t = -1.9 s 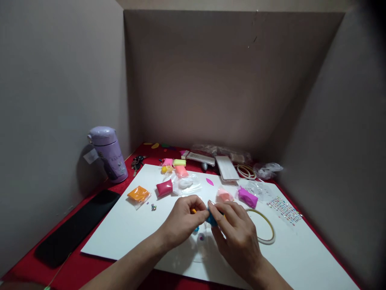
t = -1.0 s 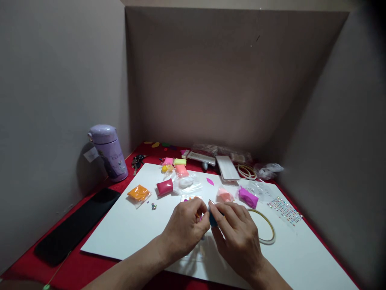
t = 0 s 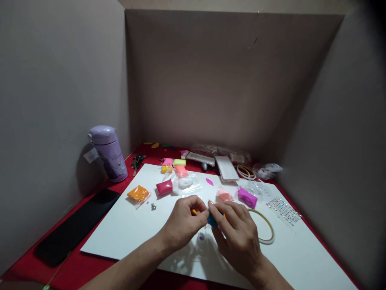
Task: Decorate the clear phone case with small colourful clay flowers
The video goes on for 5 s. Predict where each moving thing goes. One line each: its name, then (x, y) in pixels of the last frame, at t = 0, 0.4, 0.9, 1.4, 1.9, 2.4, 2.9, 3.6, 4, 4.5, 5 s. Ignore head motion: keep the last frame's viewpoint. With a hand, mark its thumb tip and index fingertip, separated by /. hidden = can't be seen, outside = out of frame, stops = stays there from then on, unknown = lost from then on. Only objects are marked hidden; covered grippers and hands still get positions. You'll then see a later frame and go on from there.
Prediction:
blue clay packet: (212, 219) (211, 220) (211, 219) (213, 215) (216, 210) (216, 211) (215, 212) (217, 199) (203, 184) (208, 189) (208, 189)
left hand: (210, 212)/(205, 217) (209, 213)/(203, 219) (212, 209)/(205, 215) (211, 203)/(208, 211) (213, 215)/(207, 225) (214, 218)/(206, 226) (211, 211)/(202, 224) (201, 190)/(198, 198) (192, 184)/(188, 190) (196, 187)/(195, 207) (199, 192)/(191, 197)
right hand: (217, 217)/(209, 204) (216, 218)/(208, 205) (218, 217)/(209, 204) (218, 216)/(211, 201) (221, 214)/(216, 199) (220, 214)/(215, 199) (219, 213)/(212, 200) (221, 201)/(215, 195) (207, 187)/(206, 187) (204, 196)/(201, 193) (216, 210)/(211, 205)

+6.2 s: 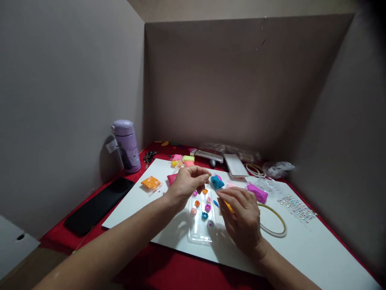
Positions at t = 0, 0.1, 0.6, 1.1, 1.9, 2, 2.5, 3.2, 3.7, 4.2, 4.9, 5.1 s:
left hand: (216, 176)/(210, 175) (215, 182)/(208, 179) (209, 186)/(204, 187) (215, 195)/(210, 197) (219, 196)/(212, 208) (217, 194)/(213, 206) (218, 197)/(212, 206) (220, 204)/(214, 204) (218, 199)/(213, 207) (218, 200)/(214, 203) stops
right hand: (223, 199)/(218, 194) (222, 199)/(217, 195) (221, 200)/(215, 197) (218, 203)/(214, 198) stops

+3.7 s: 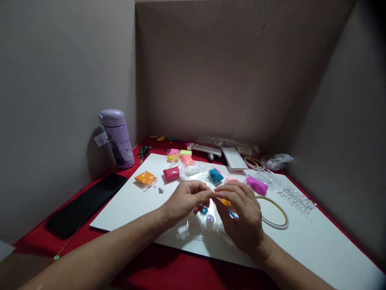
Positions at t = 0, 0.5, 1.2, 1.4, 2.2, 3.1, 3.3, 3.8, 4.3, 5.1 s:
right hand: (218, 197)/(215, 195) (217, 198)/(216, 196) (219, 198)/(215, 195) (218, 199)/(215, 194) (217, 198)/(215, 196) (217, 199)/(215, 197) (218, 199)/(215, 199) (216, 199)/(214, 198) (217, 198)/(215, 199) (217, 200)/(215, 204)

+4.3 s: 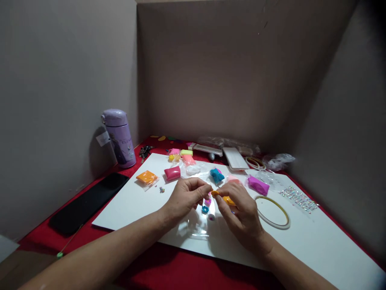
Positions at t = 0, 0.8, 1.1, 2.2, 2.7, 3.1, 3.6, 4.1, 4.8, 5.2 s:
left hand: (217, 186)/(212, 195) (218, 193)/(214, 194) (218, 190)/(212, 194) (215, 191)/(210, 193) (217, 193)/(213, 195) (216, 190)/(213, 194) (215, 188)/(212, 195) (218, 192)/(212, 196) (217, 191)/(212, 198) (219, 194)/(211, 198)

